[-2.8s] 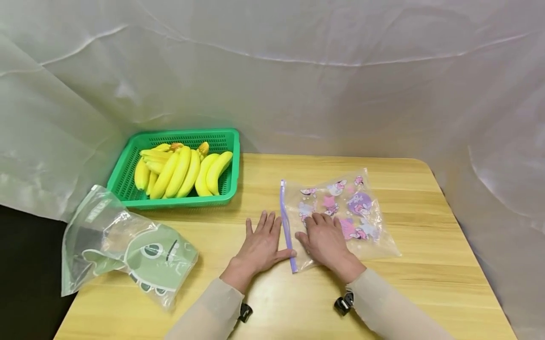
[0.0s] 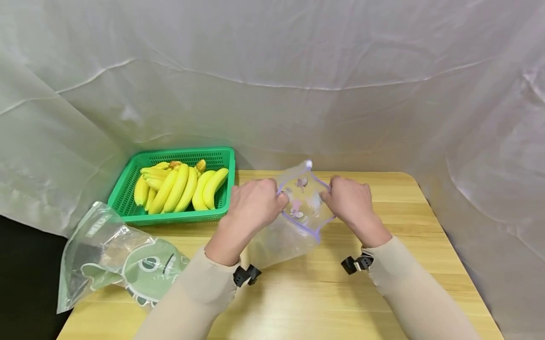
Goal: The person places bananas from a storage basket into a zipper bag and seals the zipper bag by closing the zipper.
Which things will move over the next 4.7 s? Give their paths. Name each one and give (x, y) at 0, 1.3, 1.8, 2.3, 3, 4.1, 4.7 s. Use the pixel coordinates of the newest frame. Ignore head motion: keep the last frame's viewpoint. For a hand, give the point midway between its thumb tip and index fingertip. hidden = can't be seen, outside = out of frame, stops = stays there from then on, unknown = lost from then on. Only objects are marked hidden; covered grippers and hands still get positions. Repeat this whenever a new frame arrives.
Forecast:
clear zipper bag with purple zip and cartoon print: (290, 217) (295, 212) (291, 218) (309, 255) (292, 228) (301, 215) (295, 220)
left hand: (276, 198) (275, 211) (275, 208) (289, 230) (276, 207) (261, 207) (263, 201)
right hand: (330, 197) (339, 209) (332, 206) (346, 222) (335, 216) (321, 209) (331, 202)

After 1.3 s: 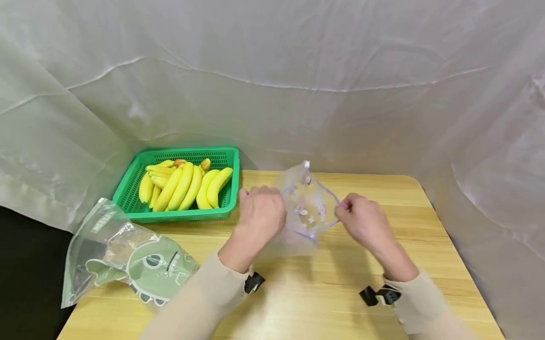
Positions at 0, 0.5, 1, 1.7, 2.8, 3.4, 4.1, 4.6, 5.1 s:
clear zipper bag with purple zip and cartoon print: (300, 212) (296, 219) (314, 255) (296, 229) (305, 216) (300, 220) stops
left hand: (280, 211) (280, 208) (294, 231) (280, 207) (266, 206) (269, 200) (273, 178) (279, 185) (275, 189)
right hand: (344, 210) (338, 207) (351, 224) (339, 217) (326, 210) (336, 203) (340, 200) (337, 204) (336, 207)

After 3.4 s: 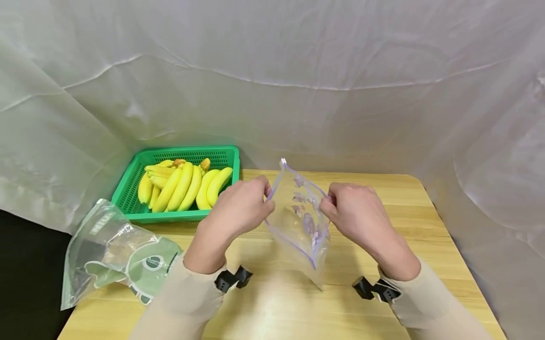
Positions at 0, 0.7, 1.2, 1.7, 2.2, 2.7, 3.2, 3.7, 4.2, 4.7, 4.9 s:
left hand: (269, 202) (273, 179) (280, 186) (276, 190) (270, 191) (270, 191) (237, 177) (187, 174) (182, 185) (179, 181) unknown

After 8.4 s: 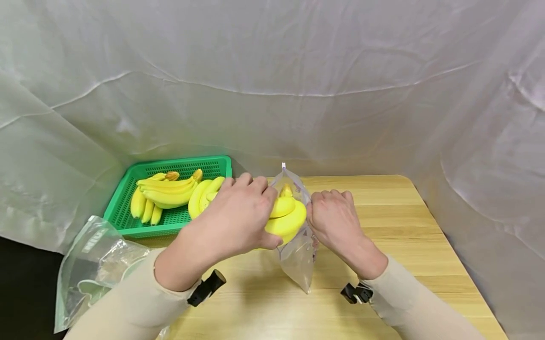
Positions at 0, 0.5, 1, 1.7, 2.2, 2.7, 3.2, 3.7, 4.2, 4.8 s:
clear zipper bag with purple zip and cartoon print: (296, 241) (297, 241) (303, 240) (313, 243) (316, 243) (322, 231) (318, 229) (314, 223) (300, 212) (294, 220)
yellow banana bunch: (272, 215) (266, 212) (278, 221) (295, 238) (298, 237) (313, 238) (309, 234) (316, 241) (296, 232) (293, 236)
left hand: (275, 222) (278, 217) (292, 218) (307, 219) (307, 216) (295, 213) (274, 232) (279, 210) (260, 200) (262, 204)
right hand: (318, 209) (315, 214) (319, 215) (323, 209) (325, 207) (331, 199) (336, 198) (350, 200) (348, 200) (334, 202)

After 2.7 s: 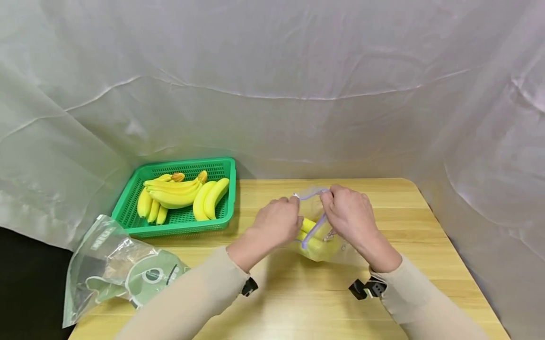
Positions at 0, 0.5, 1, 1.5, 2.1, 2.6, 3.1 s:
clear zipper bag with purple zip and cartoon print: (324, 231) (320, 230) (316, 223) (302, 212) (296, 220) (294, 221) hidden
yellow banana bunch: (315, 238) (311, 234) (318, 241) (297, 232) (295, 235) (294, 235) hidden
left hand: (298, 213) (277, 232) (282, 210) (263, 200) stops
right hand: (333, 200) (338, 199) (351, 201) (349, 200) (336, 203) (330, 205) unknown

